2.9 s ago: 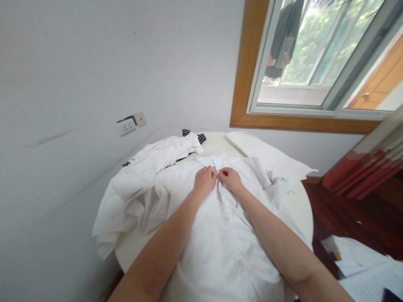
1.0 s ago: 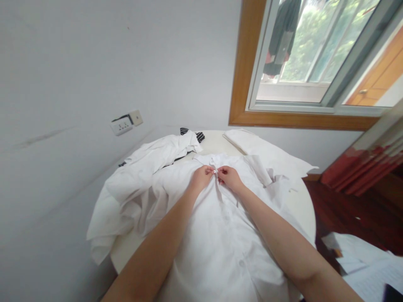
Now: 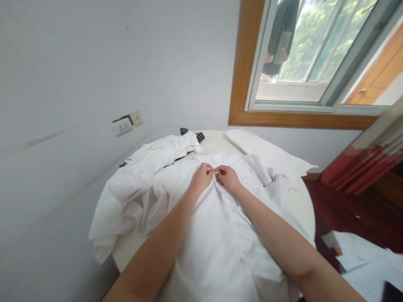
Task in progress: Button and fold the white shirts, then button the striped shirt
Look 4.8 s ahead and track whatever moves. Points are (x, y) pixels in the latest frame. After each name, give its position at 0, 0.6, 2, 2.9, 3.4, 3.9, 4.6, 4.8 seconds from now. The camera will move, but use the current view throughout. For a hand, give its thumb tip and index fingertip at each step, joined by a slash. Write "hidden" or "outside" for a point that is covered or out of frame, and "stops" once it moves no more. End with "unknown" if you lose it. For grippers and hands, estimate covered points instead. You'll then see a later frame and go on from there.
left hand: (212, 170)/(211, 167) (210, 173)/(211, 167) (211, 174)/(211, 168) (212, 174)/(212, 168) (211, 173)/(211, 168) (210, 175)/(211, 168) (213, 189)/(215, 188) (214, 192)/(217, 187)
right hand: (218, 176)/(214, 173) (218, 175)/(215, 173) (218, 174)/(217, 176) (219, 172)/(218, 174) (220, 172)/(218, 173) (220, 174)/(217, 173) (222, 196)/(221, 192) (226, 192)/(222, 193)

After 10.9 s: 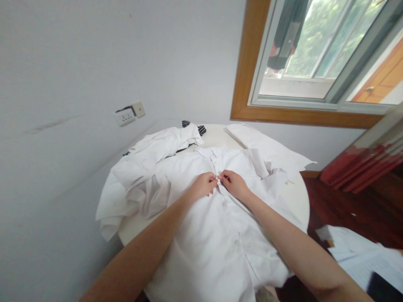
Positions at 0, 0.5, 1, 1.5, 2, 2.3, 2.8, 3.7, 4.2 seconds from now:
white button-up shirt: (224, 211) (224, 211) (221, 211) (221, 203) stops
left hand: (217, 182)/(218, 184) (208, 177)/(213, 175) (214, 181)/(214, 170) (213, 173)/(212, 162) (204, 173)/(203, 164) (206, 169)/(204, 161) (204, 166)/(199, 160) (208, 162)/(208, 162) (210, 175)/(206, 165)
right hand: (220, 178)/(220, 182) (226, 174)/(221, 178) (224, 183)/(228, 172) unknown

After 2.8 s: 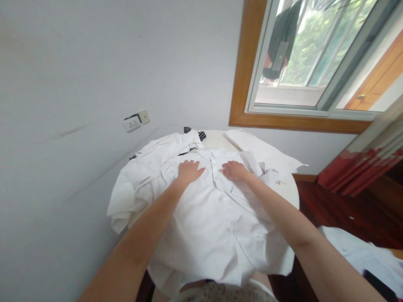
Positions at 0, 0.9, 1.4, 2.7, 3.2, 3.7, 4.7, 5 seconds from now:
left hand: (204, 168)/(199, 163) (208, 164)/(208, 164) (210, 176)/(206, 167) (207, 171)/(204, 164) (216, 184)/(216, 184) (220, 194)/(220, 193) stops
right hand: (222, 170)/(223, 166) (215, 169)/(215, 163) (220, 168)/(223, 161) (224, 172)/(225, 166) (228, 172)/(225, 168) (226, 190)/(223, 192) (229, 186)/(229, 188) (226, 195)/(226, 195)

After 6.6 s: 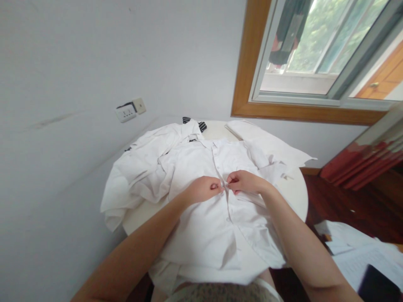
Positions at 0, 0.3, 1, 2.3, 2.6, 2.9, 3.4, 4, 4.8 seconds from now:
left hand: (222, 189)/(218, 193) (224, 190)/(222, 195) (221, 191)/(222, 194) (220, 191)/(219, 194) (220, 189)/(218, 195) (223, 185)/(217, 194) (224, 184)/(217, 191) (221, 183)/(217, 189) (207, 165)/(207, 162)
right hand: (228, 189)/(229, 188) (228, 189)/(228, 188) (230, 190)/(227, 190) (222, 191)/(225, 191) (222, 190)/(225, 189) (222, 190)/(225, 190) (221, 187)/(226, 190) (219, 181)/(224, 188) (234, 162)/(232, 166)

